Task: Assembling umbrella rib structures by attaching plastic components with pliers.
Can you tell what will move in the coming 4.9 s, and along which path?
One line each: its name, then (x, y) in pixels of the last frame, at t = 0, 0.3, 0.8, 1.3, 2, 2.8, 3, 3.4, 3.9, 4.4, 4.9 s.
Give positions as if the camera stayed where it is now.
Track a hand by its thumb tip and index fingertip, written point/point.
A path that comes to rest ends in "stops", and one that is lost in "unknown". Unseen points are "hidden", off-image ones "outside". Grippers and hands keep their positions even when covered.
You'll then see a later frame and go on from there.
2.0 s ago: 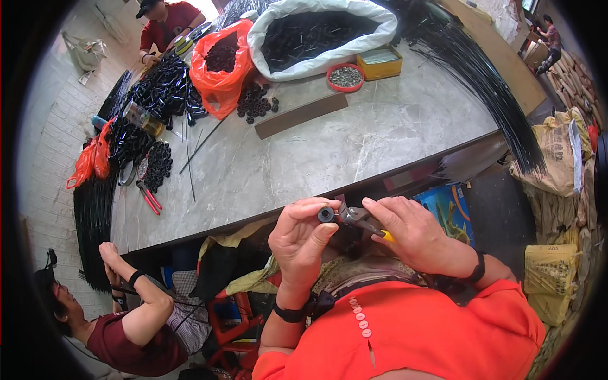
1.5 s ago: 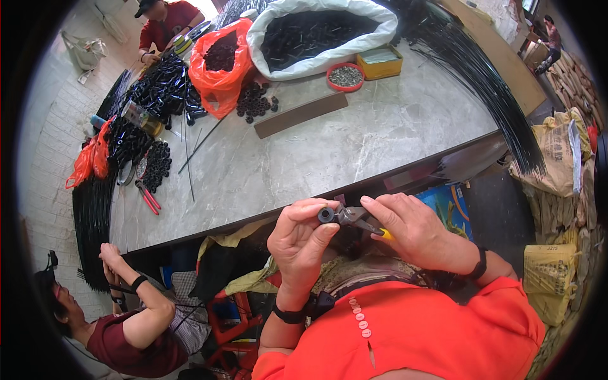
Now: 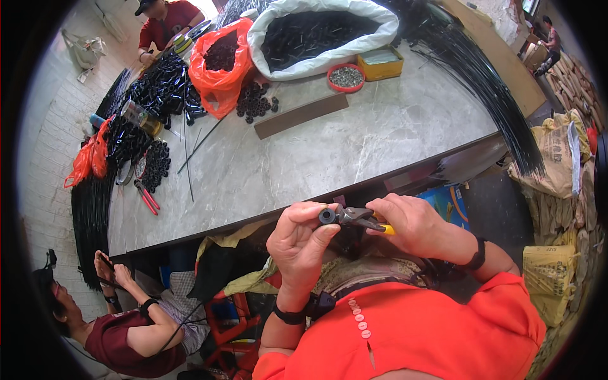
yellow-handled pliers: (374, 223) (375, 223) (369, 155) (379, 117) (372, 118) (376, 118) (377, 118) (377, 117) (379, 113) (379, 114) (376, 118)
black umbrella rib assembly: (327, 218) (327, 217) (302, 217) (295, 206) (291, 171) (292, 165) (295, 162) stops
left hand: (334, 226)/(321, 209) (333, 226)/(322, 210) (309, 223)/(301, 207) (299, 213)/(297, 196) (283, 168)/(298, 166) (291, 167)/(304, 167) (293, 166)/(307, 166) (295, 165)/(309, 165) (301, 163)/(315, 163) (301, 163)/(316, 163) unknown
right hand: (378, 228)/(372, 204) (380, 223)/(374, 208) (366, 174)/(380, 151) (373, 127)/(390, 117) (368, 127)/(384, 116) (373, 127)/(385, 111) (374, 127)/(386, 111) (376, 125)/(387, 110) (379, 124)/(389, 109) (380, 123)/(390, 108) (374, 126)/(387, 112)

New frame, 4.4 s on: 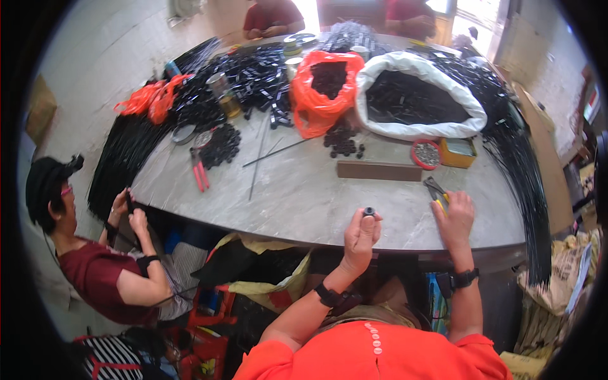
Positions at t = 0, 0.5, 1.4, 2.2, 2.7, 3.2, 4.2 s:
yellow-handled pliers: (438, 196) (442, 196) (446, 196) (449, 198) (447, 201) (446, 199) (447, 207)
black umbrella rib assembly: (370, 212) (366, 213) (358, 214) (358, 217) (358, 209) (359, 210) (366, 216)
right hand: (436, 204)/(449, 194) (431, 205)/(446, 196) (429, 205)/(444, 196) (428, 204)/(442, 196) (428, 199)/(442, 195) (431, 201)/(443, 193) (427, 156)/(430, 154)

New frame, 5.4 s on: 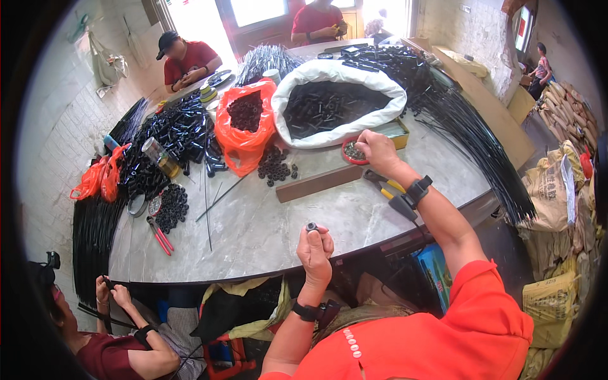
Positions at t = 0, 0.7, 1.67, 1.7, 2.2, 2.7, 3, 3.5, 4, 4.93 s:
black umbrella rib assembly: (312, 227) (309, 247) (302, 275) (302, 275) (301, 277) (301, 277) (302, 279) (304, 282) (303, 281) (296, 272)
small metal pin: hidden (360, 188) (311, 271) (311, 271) (308, 274) (308, 275) (309, 277) (313, 282) (310, 280) (304, 273)
left hand: (313, 232)/(323, 232) (307, 250)/(320, 247) (309, 282)/(303, 267) (309, 282)/(301, 267) (306, 283)/(298, 272) (306, 283)/(298, 272) (307, 285)/(299, 274) (308, 289)/(307, 277) (309, 290)/(303, 277) (296, 278)/(301, 265)
right hand: (358, 145)/(363, 142) (372, 188)/(364, 186) (324, 267)/(319, 267) (322, 268)/(318, 268) (316, 273)/(312, 272) (316, 274)/(311, 274) (314, 279)/(313, 273) (315, 286)/(315, 270) (317, 283)/(316, 277) (386, 196)/(398, 180)

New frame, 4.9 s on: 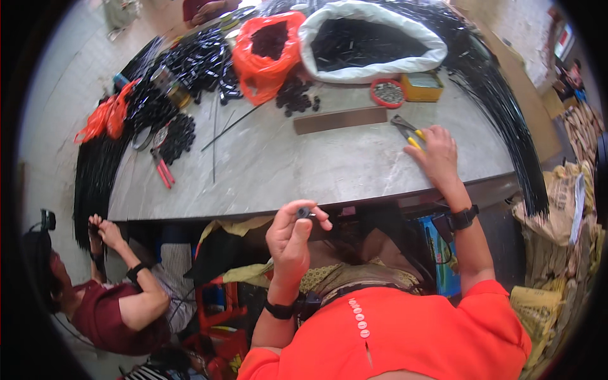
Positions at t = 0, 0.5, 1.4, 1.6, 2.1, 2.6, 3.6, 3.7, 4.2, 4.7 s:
yellow-handled pliers: (413, 137) (388, 199) (353, 234) (355, 235) (360, 228) (365, 212) (354, 230) (355, 229) (364, 223) (355, 234)
left hand: (304, 220)/(311, 205) (289, 218)/(313, 208) (291, 220)/(316, 214) (291, 220)/(321, 211) (299, 221)/(325, 211) (309, 215)/(326, 209) (290, 220)/(319, 216) (292, 221)/(320, 216) (302, 219)/(323, 212) (293, 221)/(317, 212)
right hand: (410, 147)/(423, 133) (389, 216)/(379, 213) (356, 254)/(354, 246) (357, 253)/(348, 240) (365, 246)/(354, 226) (375, 234)/(370, 212) (359, 246)/(345, 226) (360, 246)/(350, 227) (362, 246)/(363, 236) (356, 251)/(349, 235)

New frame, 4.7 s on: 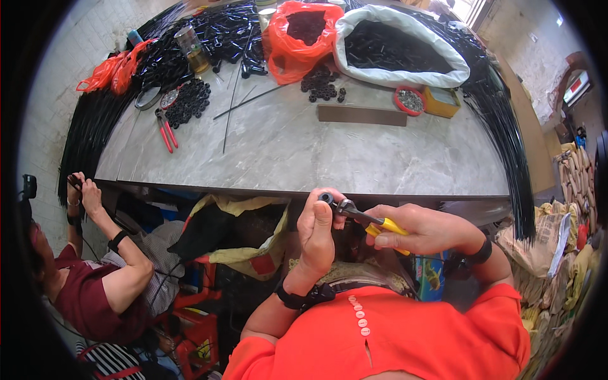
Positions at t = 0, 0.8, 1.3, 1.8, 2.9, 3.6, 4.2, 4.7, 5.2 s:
yellow-handled pliers: (378, 224) (383, 225) (383, 228) (386, 224) (394, 218) (396, 210) (370, 218) (379, 221) (382, 218)
left hand: (320, 202)/(339, 198) (325, 201)/(341, 199) (325, 206)/(340, 202) (329, 209)/(341, 201) (330, 204)/(343, 199) (334, 204)/(345, 201) (301, 199)/(329, 196) (312, 200)/(334, 198) (321, 198)/(337, 196)
right hand: (377, 241)/(367, 226) (379, 242)/(381, 233) (379, 244)/(375, 233) (382, 241)/(375, 228) (391, 234)/(384, 223) (393, 230)/(392, 223) (367, 234)/(367, 228) (372, 235)/(378, 232) (373, 230)/(378, 227)

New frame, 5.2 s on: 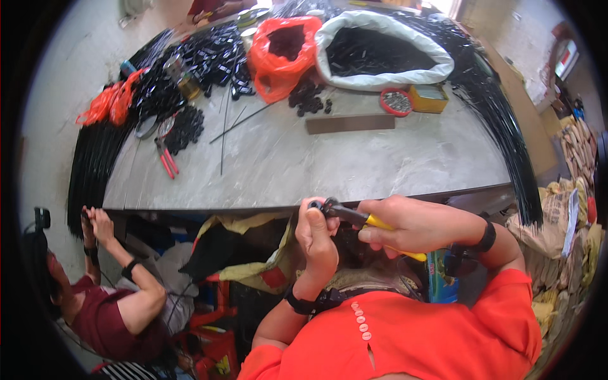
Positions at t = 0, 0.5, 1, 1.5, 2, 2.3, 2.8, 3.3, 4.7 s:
yellow-handled pliers: (369, 222) (400, 187) (429, 133) (435, 136) (437, 134) (448, 148) stops
black umbrella rib assembly: (315, 206) (320, 218) (327, 225) (320, 228) (324, 240) (334, 236) (334, 245) (341, 257) (367, 242)
left hand: (311, 209)/(329, 206) (333, 207)/(327, 201) (342, 229)/(337, 231) (344, 237)/(340, 236) (357, 248)/(352, 248) (349, 242)/(340, 231) (336, 253)/(333, 239) (350, 268)/(349, 258) (365, 251)/(371, 242)
right hand: (364, 235)/(371, 232) (382, 194)/(386, 197) (412, 144)/(428, 138) (420, 139)/(430, 137) (425, 137)/(432, 137) (442, 133)/(446, 130) (416, 218)/(413, 225) (415, 241)/(414, 244) (465, 217)/(455, 219)

